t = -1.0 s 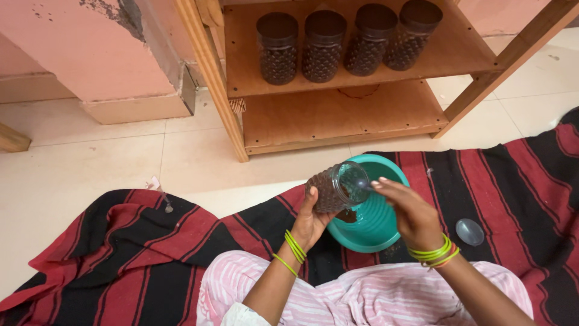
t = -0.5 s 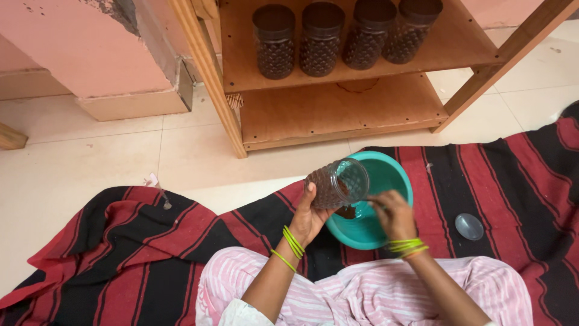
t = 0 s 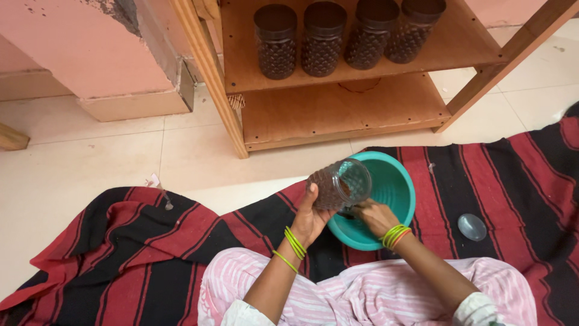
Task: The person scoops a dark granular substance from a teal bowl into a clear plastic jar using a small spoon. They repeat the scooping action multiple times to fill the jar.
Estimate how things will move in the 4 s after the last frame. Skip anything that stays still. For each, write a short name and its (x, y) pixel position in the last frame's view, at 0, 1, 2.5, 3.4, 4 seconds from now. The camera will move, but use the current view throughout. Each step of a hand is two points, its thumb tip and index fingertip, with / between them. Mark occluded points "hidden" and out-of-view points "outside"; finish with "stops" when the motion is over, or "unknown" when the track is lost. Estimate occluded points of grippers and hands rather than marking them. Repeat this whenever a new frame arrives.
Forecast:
clear textured plastic jar: (339, 185) (350, 192) (316, 173) (339, 180) (337, 183)
small spoon: (348, 213) (357, 219) (350, 187) hidden hidden
round dark jar lid: (471, 226) (471, 226) (471, 226) (391, 176) (368, 180)
left hand: (312, 185)/(331, 177) (325, 191)/(342, 181) (292, 178)/(307, 166) (317, 181)/(328, 170) (324, 183)/(333, 173)
right hand: (361, 213)/(353, 209) (360, 214)/(360, 216) (452, 176)/(470, 165) (399, 199)/(396, 152) (374, 207)/(357, 160)

